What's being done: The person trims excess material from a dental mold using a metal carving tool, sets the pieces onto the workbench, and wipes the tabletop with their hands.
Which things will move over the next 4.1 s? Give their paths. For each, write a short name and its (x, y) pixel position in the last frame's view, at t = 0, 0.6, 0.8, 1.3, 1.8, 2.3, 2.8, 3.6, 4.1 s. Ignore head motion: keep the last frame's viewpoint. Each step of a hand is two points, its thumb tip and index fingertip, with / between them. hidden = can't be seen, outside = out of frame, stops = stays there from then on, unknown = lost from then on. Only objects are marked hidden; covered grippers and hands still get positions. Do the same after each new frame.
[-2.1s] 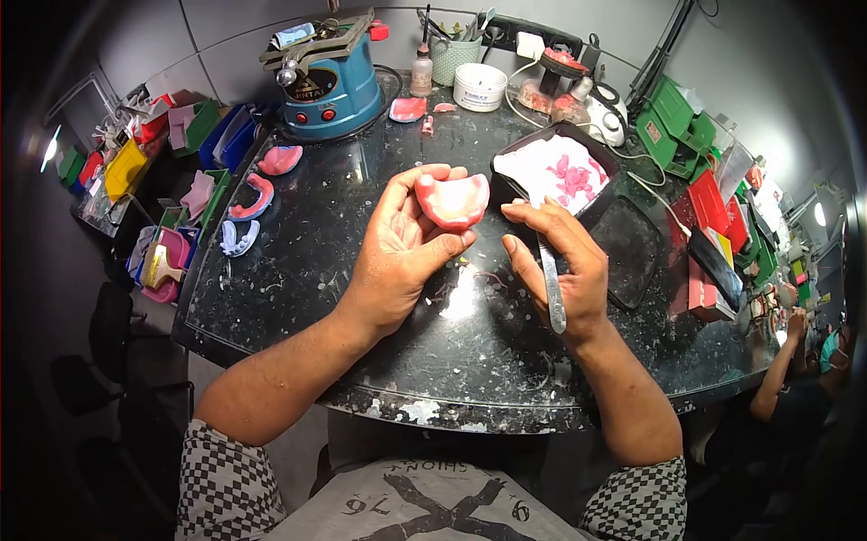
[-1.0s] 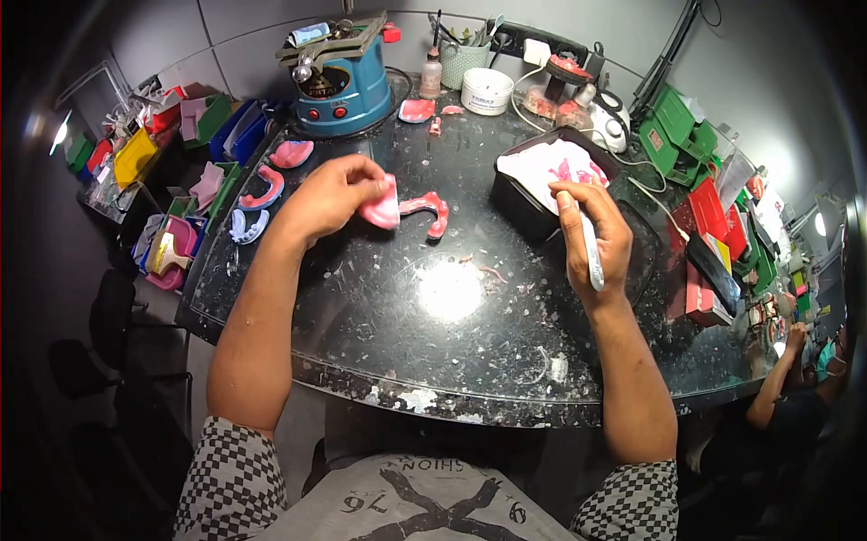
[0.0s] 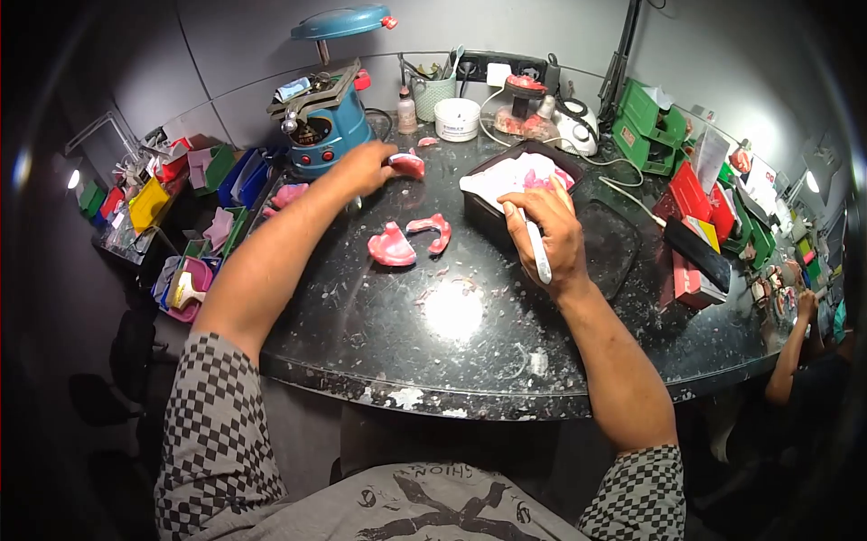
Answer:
metal carving tool: (535, 243) (508, 253) (490, 271) (483, 274) (470, 293) (470, 299) (475, 293) (483, 292) (485, 291)
red wax dental mold on blue base: (405, 165) (398, 216) (404, 230) (392, 243) (411, 252) stops
left hand: (398, 172)/(397, 155) (404, 213)/(415, 201) (411, 225)/(421, 211) (419, 240)/(411, 230) (431, 256)/(437, 224) (425, 264)/(445, 232) (431, 264)/(447, 237) (434, 253)/(449, 239) (435, 254)/(450, 239)
right hand: (508, 208)/(506, 202) (489, 240)/(493, 200) (473, 257)/(473, 230) (463, 269)/(457, 241) (443, 279)/(438, 258) (441, 284)/(431, 268) (449, 277)/(443, 260) (462, 271)/(450, 257) (460, 273)/(452, 255)

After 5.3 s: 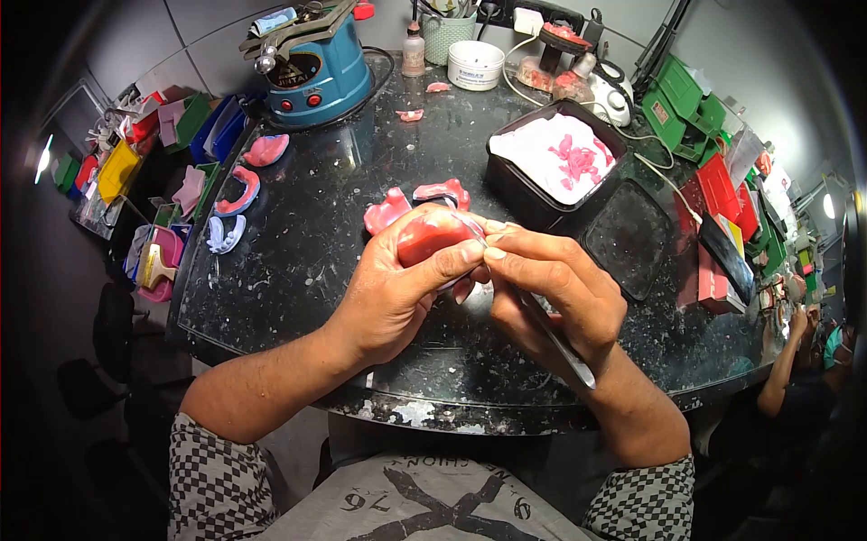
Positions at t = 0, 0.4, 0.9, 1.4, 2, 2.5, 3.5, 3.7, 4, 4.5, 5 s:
metal carving tool: (531, 307) (531, 306) (529, 307) (528, 309) (530, 312) (556, 287) (533, 295) (536, 296) (540, 307) (574, 274) (533, 319)
red wax dental mold on blue base: (439, 239) (438, 240) (435, 241) (434, 243) (433, 242) (428, 225) (435, 232) (439, 238) (447, 241) (443, 241) (440, 236)
left hand: (470, 241)/(481, 228) (465, 238)/(484, 223) (463, 240)/(474, 214) (462, 238)/(463, 212) (445, 229)/(450, 203) (437, 217)/(432, 202) (455, 245)/(465, 196) (456, 247)/(467, 204) (442, 245)/(472, 207) (467, 252)/(474, 233) (454, 261)/(468, 221)
right hand: (493, 274)/(495, 253) (492, 276)/(498, 249) (490, 273)/(496, 249) (489, 273)/(494, 252) (497, 271)/(498, 255) (517, 246)/(529, 223) (482, 258)/(484, 244) (483, 259)/(487, 246) (486, 257)/(493, 254) (527, 230)/(528, 188) (486, 275)/(488, 264)

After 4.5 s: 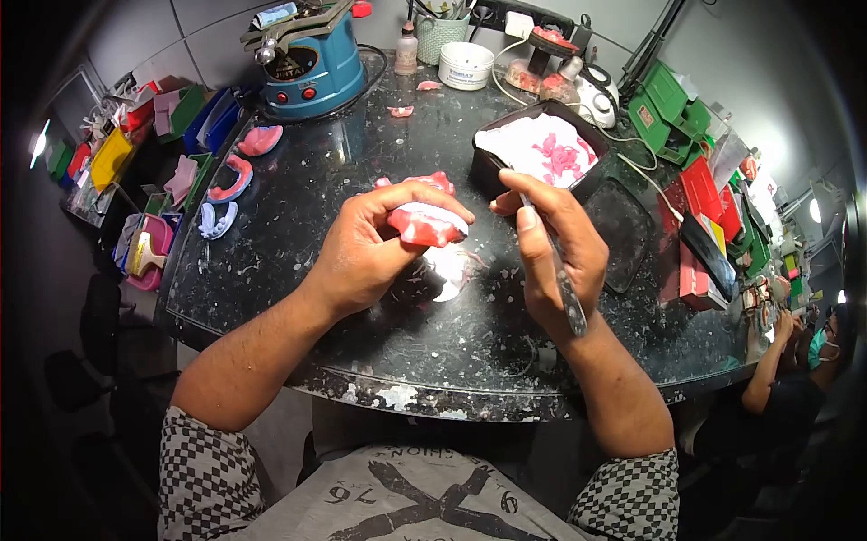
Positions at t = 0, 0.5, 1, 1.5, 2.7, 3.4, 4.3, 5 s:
metal carving tool: (553, 257) (513, 297) (512, 298) (536, 278) (529, 267) (514, 274) (511, 277) (570, 221)
red wax dental mold on blue base: (428, 225) (426, 221) (425, 221) (425, 216) (450, 207) (423, 207) (420, 202) (374, 177)
left hand: (451, 235)/(458, 219) (438, 244)/(453, 208) (430, 240)/(459, 217) (438, 227)/(459, 201) (425, 196)/(451, 160) (388, 165)/(460, 170) (384, 155)/(463, 168) (324, 111)/(412, 154)
right hand: (508, 215)/(509, 176) (468, 257)/(471, 243) (471, 259)/(475, 246) (497, 233)/(507, 211) (489, 243)/(504, 208) (478, 256)/(488, 225) (471, 251)/(475, 227) (542, 180)/(544, 165)

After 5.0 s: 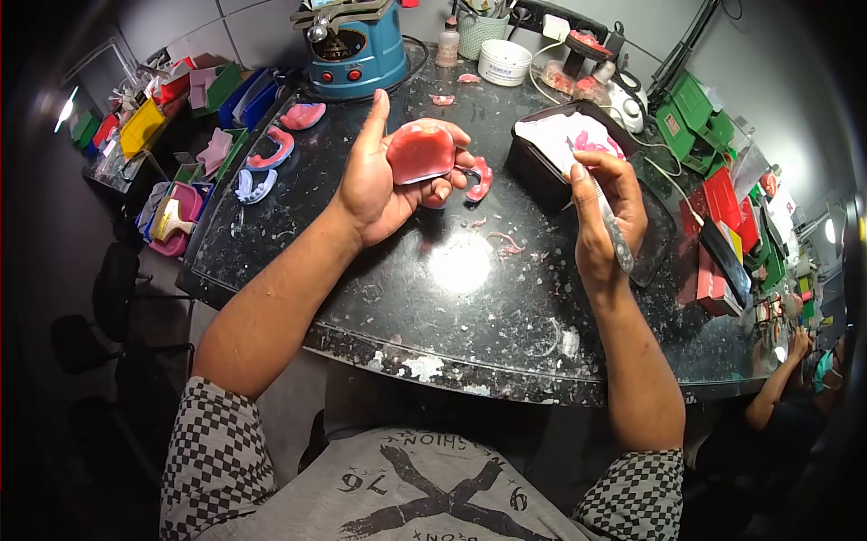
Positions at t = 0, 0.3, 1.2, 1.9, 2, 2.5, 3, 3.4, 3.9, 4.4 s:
metal carving tool: (601, 207) (599, 214) (594, 211) (584, 214) (585, 220) (577, 219) stops
red wax dental mold on blue base: (421, 153) (457, 194) (481, 248) stops
pink wax dental mold on blue base: (303, 115) (303, 115) (305, 115) (371, 101) (399, 133) (424, 147) (421, 146) (418, 144) (413, 159) (399, 168)
left hand: (379, 86)/(459, 135) (471, 148)/(487, 175) (305, 114)/(284, 106) (360, 96)/(376, 88) (387, 117)/(411, 120) (419, 133)/(450, 125) (374, 88)/(449, 102) (373, 100)/(447, 100) (384, 80)/(460, 129) (352, 76)/(459, 128)
right hand: (578, 167)/(580, 154) (573, 172)/(577, 155) (566, 173)/(562, 163) (558, 179)/(555, 168) (556, 181)/(555, 168) (552, 188)/(549, 173) (550, 188)/(546, 175) stops

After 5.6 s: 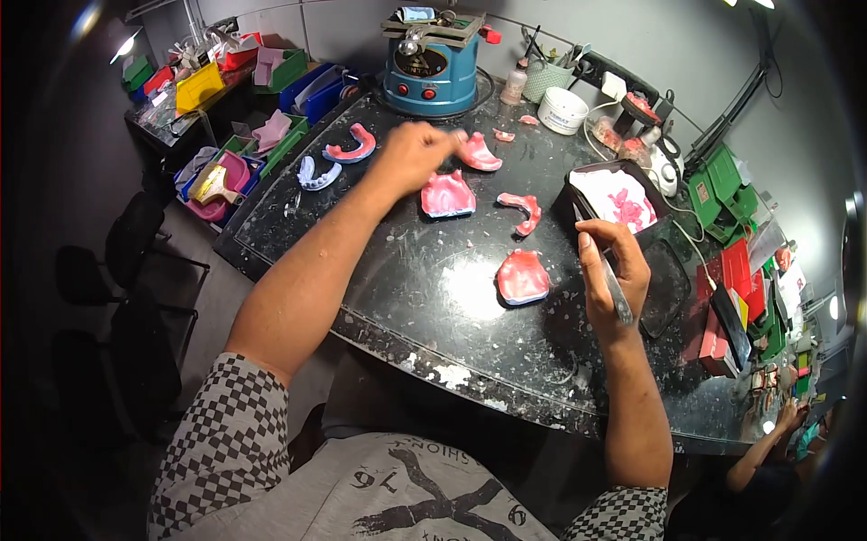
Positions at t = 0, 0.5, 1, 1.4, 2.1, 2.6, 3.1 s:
metal carving tool: (606, 266) (685, 245) (666, 271) (652, 287) (652, 287) (652, 287) hidden
U-shaped pink and blue dental mold: (356, 146) (385, 150) (414, 159) stops
left hand: (456, 136)/(455, 146) (391, 137)/(375, 129) (440, 290)/(373, 219) (508, 379)/(521, 326) (382, 249)/(405, 200) (400, 474)/(425, 460) (375, 427)/(404, 422)
right hand: (587, 238)/(584, 225) (681, 209)/(680, 201) (658, 283)/(663, 258) (549, 298)/(554, 256) (299, 459)/(289, 388) (362, 494)/(347, 415) (635, 300)/(658, 280)

